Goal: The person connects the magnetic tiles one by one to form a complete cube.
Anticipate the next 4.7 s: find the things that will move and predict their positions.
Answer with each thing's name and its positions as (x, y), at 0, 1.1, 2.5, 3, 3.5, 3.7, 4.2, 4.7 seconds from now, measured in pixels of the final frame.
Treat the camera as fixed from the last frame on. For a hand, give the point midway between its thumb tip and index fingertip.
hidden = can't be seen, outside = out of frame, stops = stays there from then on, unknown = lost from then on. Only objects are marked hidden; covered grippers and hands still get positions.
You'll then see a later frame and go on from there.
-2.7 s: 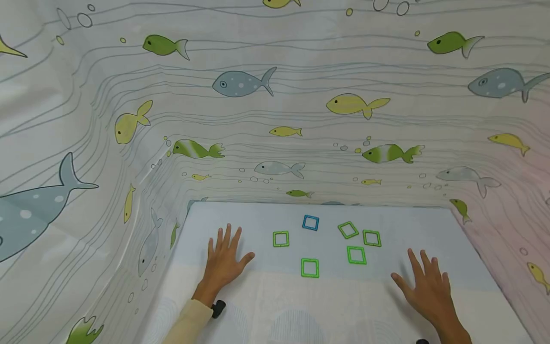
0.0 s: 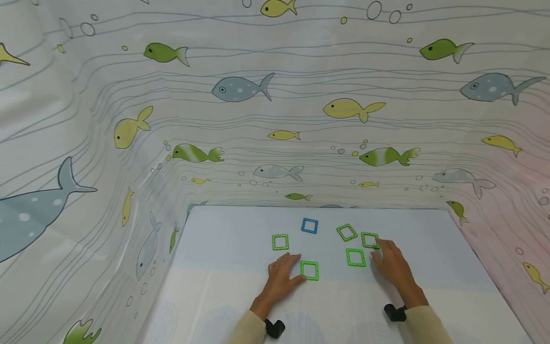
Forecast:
green square magnetic tile: (370, 240) (370, 242) (381, 247) (379, 247) (363, 250) (354, 252) (340, 256) (330, 256)
right hand: (372, 248) (367, 245) (378, 256) (377, 254) (360, 259) (353, 262) (337, 266) (326, 268)

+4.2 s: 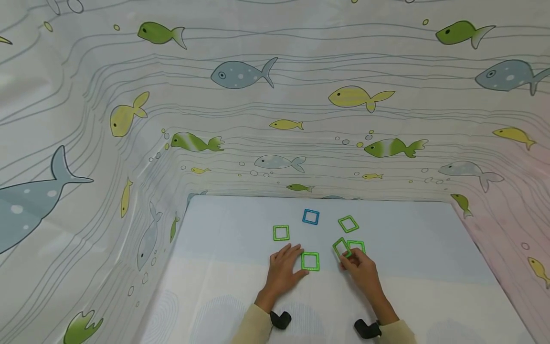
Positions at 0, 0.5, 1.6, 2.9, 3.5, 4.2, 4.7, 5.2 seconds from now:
green square magnetic tile: (342, 249) (332, 250) (327, 253) (324, 255) stops
right hand: (338, 259) (327, 261) (319, 266) (318, 267) stops

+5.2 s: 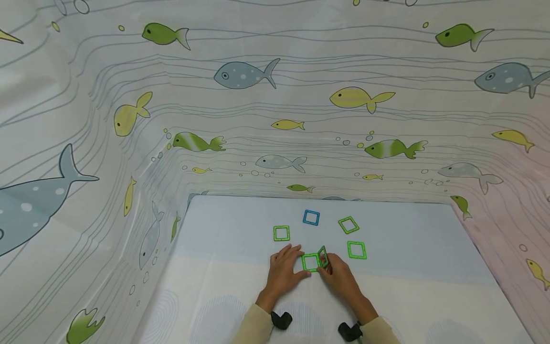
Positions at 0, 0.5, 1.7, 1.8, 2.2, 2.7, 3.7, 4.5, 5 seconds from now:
green square magnetic tile: (311, 262) (312, 264) (312, 277) stops
green square magnetic tile: (322, 257) (323, 257) (317, 265) (316, 265) (315, 266) stops

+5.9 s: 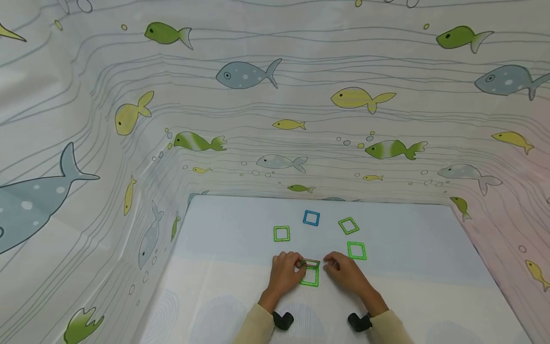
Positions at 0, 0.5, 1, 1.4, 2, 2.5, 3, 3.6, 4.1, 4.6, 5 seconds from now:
green square magnetic tile: (348, 226) (348, 226) (348, 226) (348, 226) (350, 226) (350, 225) (351, 225) (357, 224) (357, 229) (354, 245) (351, 255)
right hand: (321, 266) (351, 240) (355, 234) (350, 232) (349, 232) (350, 231) (352, 229) (352, 231) (353, 236) (349, 255) (346, 265)

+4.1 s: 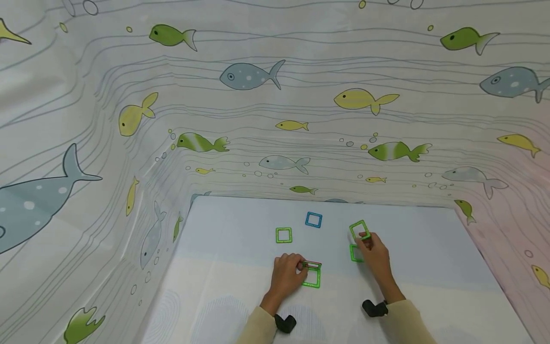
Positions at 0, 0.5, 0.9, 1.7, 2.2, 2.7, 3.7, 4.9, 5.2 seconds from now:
green square magnetic tile: (360, 231) (357, 248) (354, 257) (340, 265) (334, 265) (329, 269) (326, 270) stops
right hand: (355, 238) (351, 257) (348, 267) (336, 275) (330, 278) (324, 281) (320, 282) (316, 284) (316, 284)

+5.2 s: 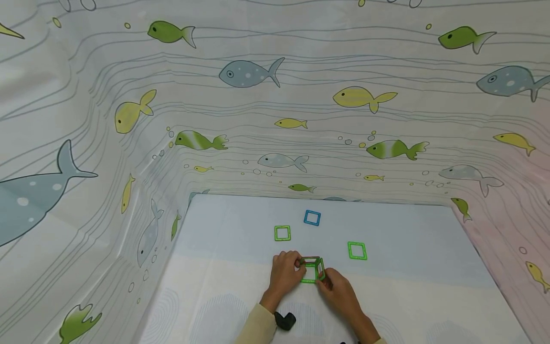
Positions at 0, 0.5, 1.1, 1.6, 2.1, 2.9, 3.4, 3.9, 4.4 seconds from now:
green square magnetic tile: (321, 269) (321, 270) (322, 268) (321, 265) (318, 262) (314, 261) stops
right hand: (314, 282) (315, 283) (315, 280) (319, 274) (317, 268) (312, 266) (313, 264) (322, 255) (314, 242)

